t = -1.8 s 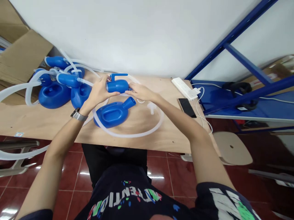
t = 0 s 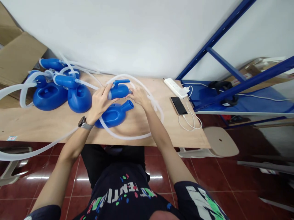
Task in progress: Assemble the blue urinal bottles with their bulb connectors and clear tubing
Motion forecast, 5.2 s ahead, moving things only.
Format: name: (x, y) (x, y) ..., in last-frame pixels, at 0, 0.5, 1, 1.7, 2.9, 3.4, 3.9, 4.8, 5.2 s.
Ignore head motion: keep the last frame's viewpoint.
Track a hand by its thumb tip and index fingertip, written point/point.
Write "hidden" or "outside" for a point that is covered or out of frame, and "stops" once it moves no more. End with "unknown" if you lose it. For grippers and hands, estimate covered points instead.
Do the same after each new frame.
blue bulb connector with handle: (119, 91) (121, 92) (139, 101) (143, 112) (159, 114) (145, 102) (149, 103) stops
clear tube with cap end: (101, 120) (112, 110) (119, 97) stops
white plastic ring: hidden hidden hidden (138, 105) (134, 109) (132, 101) (131, 101) (130, 109) (128, 107)
clear cap with strap: (110, 94) hidden hidden hidden (140, 112) stops
left hand: (120, 100)/(112, 84) (120, 99)/(119, 85) (136, 102)/(139, 98) (126, 88)/(132, 90) (137, 111)/(127, 117) (134, 104)/(134, 102) (133, 112)/(133, 96) (110, 112)/(105, 113) (113, 114)/(105, 113)
right hand: (125, 93)/(130, 94) (139, 90)/(141, 84) (136, 103)/(137, 100) (150, 103)/(154, 112) (165, 110)/(171, 117) (149, 100)/(150, 96) (130, 104)/(127, 97) (128, 108)/(123, 106) (121, 109)/(120, 106)

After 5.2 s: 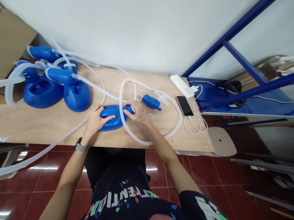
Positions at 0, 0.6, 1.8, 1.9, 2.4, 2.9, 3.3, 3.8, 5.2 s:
blue bulb connector with handle: (151, 102) (151, 102) (151, 102) (151, 102) (149, 108) (152, 121) (153, 123) (149, 120) (160, 105)
white plastic ring: (133, 109) (133, 106) (131, 97) stops
white plastic ring: (139, 97) (139, 97) (145, 109) (145, 113) (135, 110) (144, 120) (145, 122) (133, 117) (156, 98)
clear cap with strap: (147, 113) (147, 113) (147, 113) (147, 113) (147, 113) hidden hidden hidden (138, 115)
left hand: (115, 116)/(106, 113) (115, 113)/(106, 113) (148, 117)/(152, 106) (147, 116)/(149, 110) (142, 111)/(136, 107) (156, 128)/(152, 111) (158, 130)/(159, 114) (144, 120)/(140, 103) (109, 105)/(106, 103)
right hand: (124, 110)/(123, 107) (124, 110)/(121, 101) (148, 114)/(144, 114) (152, 117)/(149, 117) (147, 112)/(147, 103) (146, 127)/(147, 114) (146, 129)/(147, 117) (151, 133)/(152, 115) (136, 118)/(134, 110)

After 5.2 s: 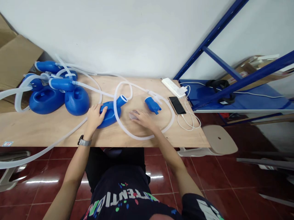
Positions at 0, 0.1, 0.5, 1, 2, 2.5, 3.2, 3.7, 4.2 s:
blue bulb connector with handle: (152, 105) (152, 105) (152, 105) (150, 104) (142, 130) (145, 131) (136, 119) (137, 119) (138, 121)
clear cap with strap: (133, 116) (135, 112) (131, 117) (122, 116) (135, 126) (137, 131) (128, 119) (128, 119) (131, 121)
left hand: (106, 107)/(104, 106) (105, 107)/(103, 105) (134, 127)/(135, 114) (125, 120)/(121, 106) (132, 131)/(144, 121) (140, 135)/(147, 122) (136, 120)/(136, 114) (135, 115)/(137, 114) (135, 116)/(139, 114)
right hand: (132, 119)/(130, 111) (134, 115)/(132, 106) (135, 118)/(129, 104) (147, 108)/(151, 100) unknown

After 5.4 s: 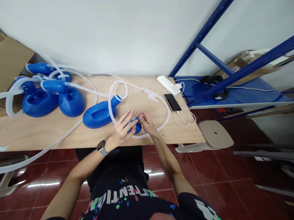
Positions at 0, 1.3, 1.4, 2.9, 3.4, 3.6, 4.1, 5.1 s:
blue bulb connector with handle: (136, 126) (131, 95) stops
clear tube with cap end: (110, 100) (109, 105) (109, 104) (98, 88) (99, 94) (100, 95) (101, 95) (99, 94)
left hand: (134, 126)/(139, 120) (105, 108)/(102, 103) (105, 107)/(102, 103) (106, 108)/(103, 104) (106, 107)/(103, 105) (106, 108)/(103, 105) (106, 107)/(103, 106) (111, 103)/(102, 106)
right hand: (139, 115)/(137, 117) (151, 97)/(154, 95) (151, 96)/(154, 95) (119, 95)/(113, 91) (120, 93)/(116, 94) (119, 92)/(118, 97) (118, 93)/(116, 98) (111, 100)/(111, 98)

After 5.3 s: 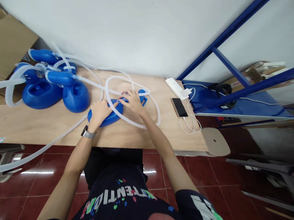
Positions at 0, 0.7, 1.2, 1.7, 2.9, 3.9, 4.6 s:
blue bulb connector with handle: (142, 96) (142, 96) (142, 96) (142, 96) (146, 99) (113, 110) (114, 120)
blue urinal bottle: (107, 112) (108, 112) (108, 112) (109, 113) (110, 105) stops
clear tube with cap end: (107, 91) (107, 91) (105, 90) (114, 93) (119, 89) (110, 93) (108, 97)
clear cap with strap: hidden hidden hidden hidden hidden (96, 111) (95, 121)
left hand: (119, 102)/(108, 105) (119, 101)/(108, 105) (118, 104)/(108, 104) (115, 104)/(110, 100) (146, 102)/(143, 88) (103, 110)/(94, 104) (106, 125)/(99, 113)
right hand: (120, 99)/(119, 99) (119, 99)/(118, 94) (155, 104)/(157, 99) (200, 104)/(207, 100) (168, 110)/(166, 108) (143, 112)/(136, 106) (140, 118)/(135, 113)

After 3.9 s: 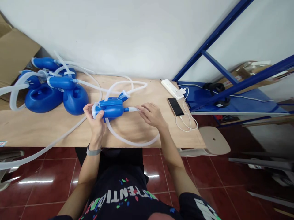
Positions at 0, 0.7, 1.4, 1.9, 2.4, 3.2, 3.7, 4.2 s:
blue bulb connector with handle: (111, 109) (111, 117) (119, 119) (115, 114) (115, 115) (120, 120) (118, 117) (121, 116)
clear cap with strap: (95, 111) (94, 120) (100, 122) (99, 119) (99, 119) (103, 123) (102, 120) (106, 119)
left hand: (102, 110)/(93, 105) (104, 123)/(98, 113) (115, 129)/(103, 114) (107, 118)/(100, 111) (109, 119)/(101, 112) (119, 127)/(105, 116) (114, 121)/(103, 113) (119, 121)/(107, 112)
right hand: (139, 112)/(132, 106) (136, 116)/(131, 112) (135, 120)/(132, 112) (138, 113)/(131, 110) (135, 115)/(132, 117) (135, 118)/(134, 119) (136, 115)/(135, 115) (136, 116)/(136, 115)

